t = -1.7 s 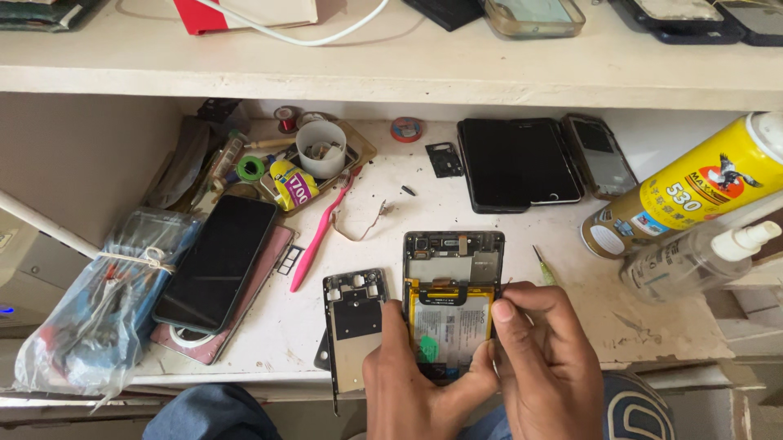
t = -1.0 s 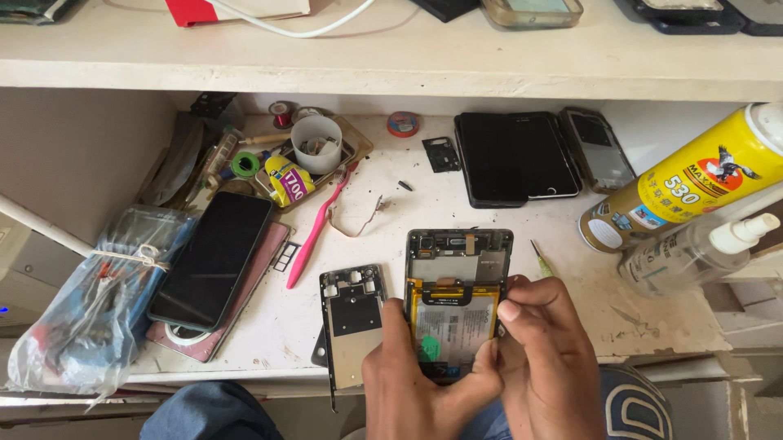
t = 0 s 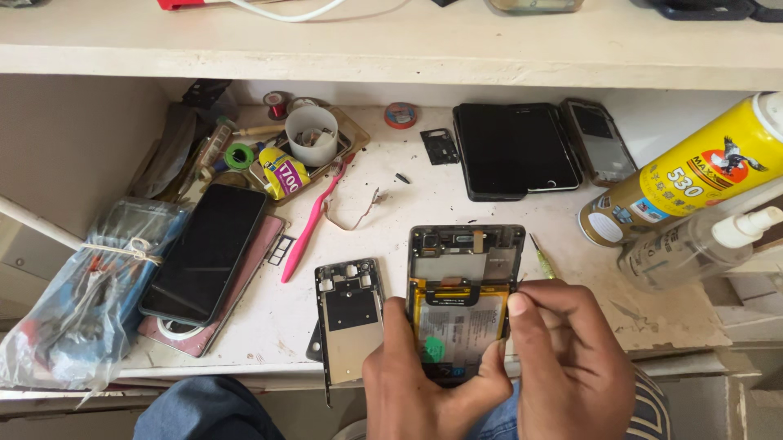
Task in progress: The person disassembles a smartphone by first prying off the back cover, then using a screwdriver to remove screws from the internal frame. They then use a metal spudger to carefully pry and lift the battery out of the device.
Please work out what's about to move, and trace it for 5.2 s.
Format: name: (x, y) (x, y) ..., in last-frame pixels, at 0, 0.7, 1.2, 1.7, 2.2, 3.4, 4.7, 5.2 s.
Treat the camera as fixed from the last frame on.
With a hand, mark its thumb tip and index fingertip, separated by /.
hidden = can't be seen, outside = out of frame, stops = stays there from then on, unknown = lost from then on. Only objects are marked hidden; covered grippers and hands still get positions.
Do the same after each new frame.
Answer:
opened smartphone body: (460, 304) (455, 300) (456, 301) (457, 301) (454, 300) (443, 296) stops
yellow-edged phone battery: (459, 328) (454, 321) (454, 322) (455, 322) (454, 318) (443, 311) stops
left hand: (498, 353)/(438, 305) (493, 342)/(432, 299) (494, 346)/(436, 300) (493, 344)/(433, 300) (490, 343)/(436, 300) (475, 329)/(424, 305) (483, 335)/(430, 308) (481, 337)/(428, 304)
right hand: (521, 305)/(522, 296) (513, 299)/(524, 278) (513, 306)/(523, 292) (516, 294)/(504, 276) (514, 291)/(508, 288) (491, 291)/(493, 262) (501, 284)/(493, 270) (504, 290)/(494, 272)

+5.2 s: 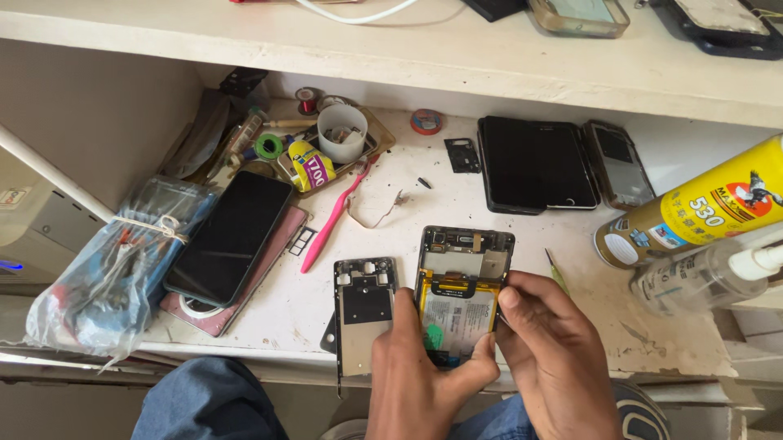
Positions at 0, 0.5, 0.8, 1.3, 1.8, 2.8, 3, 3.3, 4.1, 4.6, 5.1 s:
opened smartphone body: (459, 303) (462, 305) (457, 303) (461, 307) (462, 309) (458, 305) (452, 303) (433, 308) (422, 302) (414, 301) (399, 304)
yellow-edged phone battery: (456, 318) (460, 320) (454, 318) (460, 321) (461, 325) (456, 320) (450, 315) (433, 318) (422, 313) (416, 311) (401, 314)
left hand: (490, 343)/(439, 306) (493, 344)/(440, 311) (488, 342)/(436, 308) (493, 345)/(439, 314) (494, 349)/(441, 316) (487, 340)/(442, 307) (463, 317)/(435, 293) (421, 303)/(404, 275) (389, 295)/(399, 265) (374, 291)/(382, 248) (348, 290)/(415, 278)
right hand: (514, 300)/(506, 282) (514, 302)/(511, 285) (513, 304)/(506, 284) (515, 305)/(510, 288) (515, 304)/(512, 290) (505, 299)/(493, 284) (494, 297)/(484, 281) (472, 295)/(461, 281) (433, 299)/(436, 272) (436, 312)/(448, 268) (399, 343)/(429, 273)

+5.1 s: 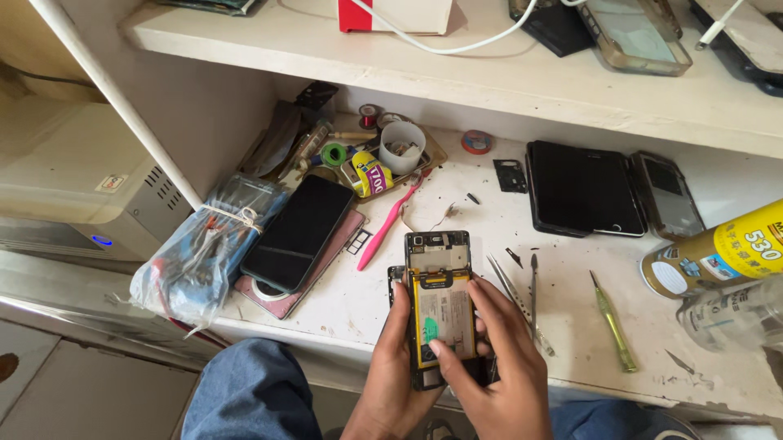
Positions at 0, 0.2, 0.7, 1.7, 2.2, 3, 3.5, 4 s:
opened smartphone body: (443, 309) (443, 309) (453, 314) (462, 329) (458, 330) (426, 313) stops
yellow-edged phone battery: (444, 319) (444, 319) (453, 326) (460, 340) (457, 341) (425, 324) stops
metal spudger: (533, 306) (533, 306) (533, 306) (533, 306) (533, 306) (533, 298) (552, 328) (584, 328)
left hand: (396, 291)/(460, 286) (399, 293)/(454, 284) (418, 301)/(446, 267) (417, 305)/(464, 296) (410, 303)/(469, 300) (382, 284)/(456, 291) (381, 282)/(456, 286) (378, 282)/(449, 280)
right hand: (440, 347)/(474, 282) (431, 355)/(474, 283) (432, 375)/(479, 298) (471, 338)/(485, 289) (508, 334)/(521, 300) (527, 312)/(543, 295) (561, 318)/(554, 292) (567, 327)/(537, 316)

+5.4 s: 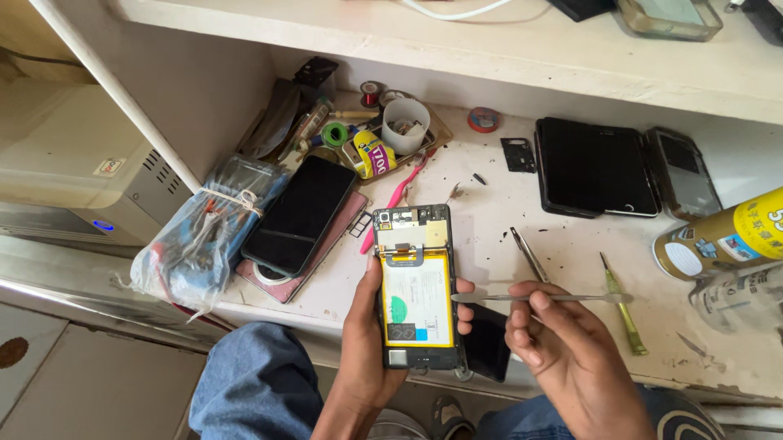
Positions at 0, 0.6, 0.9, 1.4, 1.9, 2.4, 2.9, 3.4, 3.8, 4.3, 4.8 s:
opened smartphone body: (417, 287) (416, 287) (416, 287) (424, 294) (428, 299) (430, 296) (444, 299) (435, 296) (434, 299) (444, 297) (421, 287)
yellow-edged phone battery: (417, 299) (416, 300) (415, 298) (423, 306) (428, 310) (427, 309) (443, 313) (434, 311) (432, 314) (444, 318) (573, 290)
metal spudger: (542, 298) (516, 299) (520, 296) (526, 299) (534, 302) (530, 301) (545, 299) (522, 309) (517, 312) (541, 325) (671, 317)
left hand: (370, 258)/(446, 258) (371, 259)/(448, 261) (374, 257)/(447, 262) (380, 261)/(452, 273) (388, 262)/(450, 277) (390, 260)/(450, 272) (402, 264)/(465, 281) (394, 263)/(456, 271) (393, 264)/(467, 276) (401, 270)/(459, 278) (375, 260)/(443, 258)
right hand: (546, 297)/(514, 293) (528, 305)/(504, 298) (531, 302)/(504, 295) (521, 301)/(495, 301) (528, 299)/(497, 299) (528, 295)/(499, 300) (527, 296)/(506, 298) (508, 305)/(500, 303) (517, 303)/(507, 305) (489, 324)/(485, 319) (612, 294)/(599, 296)

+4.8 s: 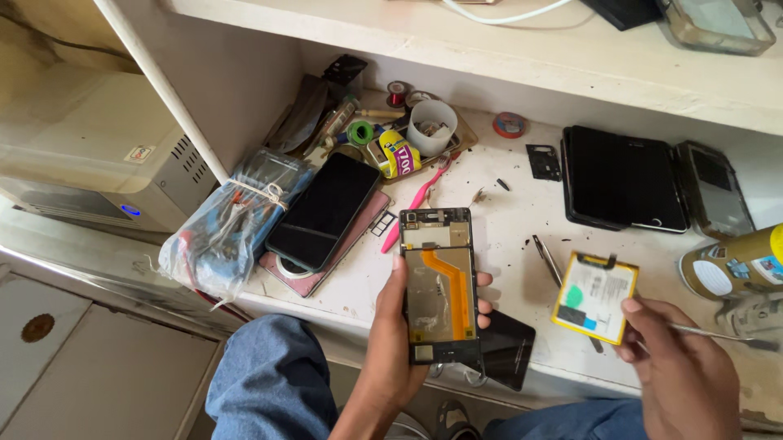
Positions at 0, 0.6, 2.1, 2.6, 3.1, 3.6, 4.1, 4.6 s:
opened smartphone body: (440, 286) (453, 294) (457, 303) (471, 310) (473, 314) stops
metal spudger: (697, 331) (697, 333) (582, 328) (579, 324) (575, 325) (564, 320) (553, 317) (552, 318)
left hand: (396, 256)/(463, 258) (426, 288)/(465, 252) (426, 291)/(460, 267) (435, 290)/(471, 279) (435, 289)/(477, 287) (437, 280)/(511, 329) (435, 273)/(510, 311) (431, 272)/(504, 305)
right hand: (633, 305)/(619, 306) (709, 302)/(690, 312) (572, 313)/(539, 315) (577, 307)/(545, 316) (571, 311)/(538, 318) (561, 310)/(533, 322) (559, 306)/(536, 316) (563, 306)/(539, 316)

